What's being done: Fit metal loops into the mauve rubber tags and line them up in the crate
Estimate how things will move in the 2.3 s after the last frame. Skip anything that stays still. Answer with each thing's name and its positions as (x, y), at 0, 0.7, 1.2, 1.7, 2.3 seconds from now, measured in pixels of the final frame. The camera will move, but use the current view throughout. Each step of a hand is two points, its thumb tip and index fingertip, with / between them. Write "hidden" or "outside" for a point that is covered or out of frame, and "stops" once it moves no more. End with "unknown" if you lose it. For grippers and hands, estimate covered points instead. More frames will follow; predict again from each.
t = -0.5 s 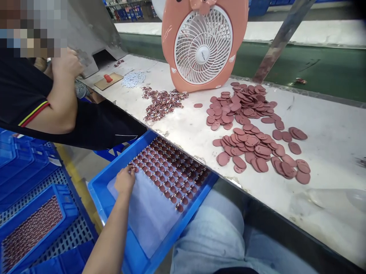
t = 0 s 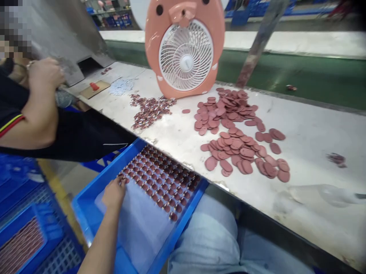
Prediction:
mauve oval rubber tag: (211, 163) (211, 163) (213, 167) (235, 203) outside
small bunch of metal loops with mauve straps: (292, 88) (350, 135) outside outside outside
left hand: (124, 179)/(120, 178) (204, 170)/(204, 159) (208, 171)/(212, 172) outside outside/(274, 258)

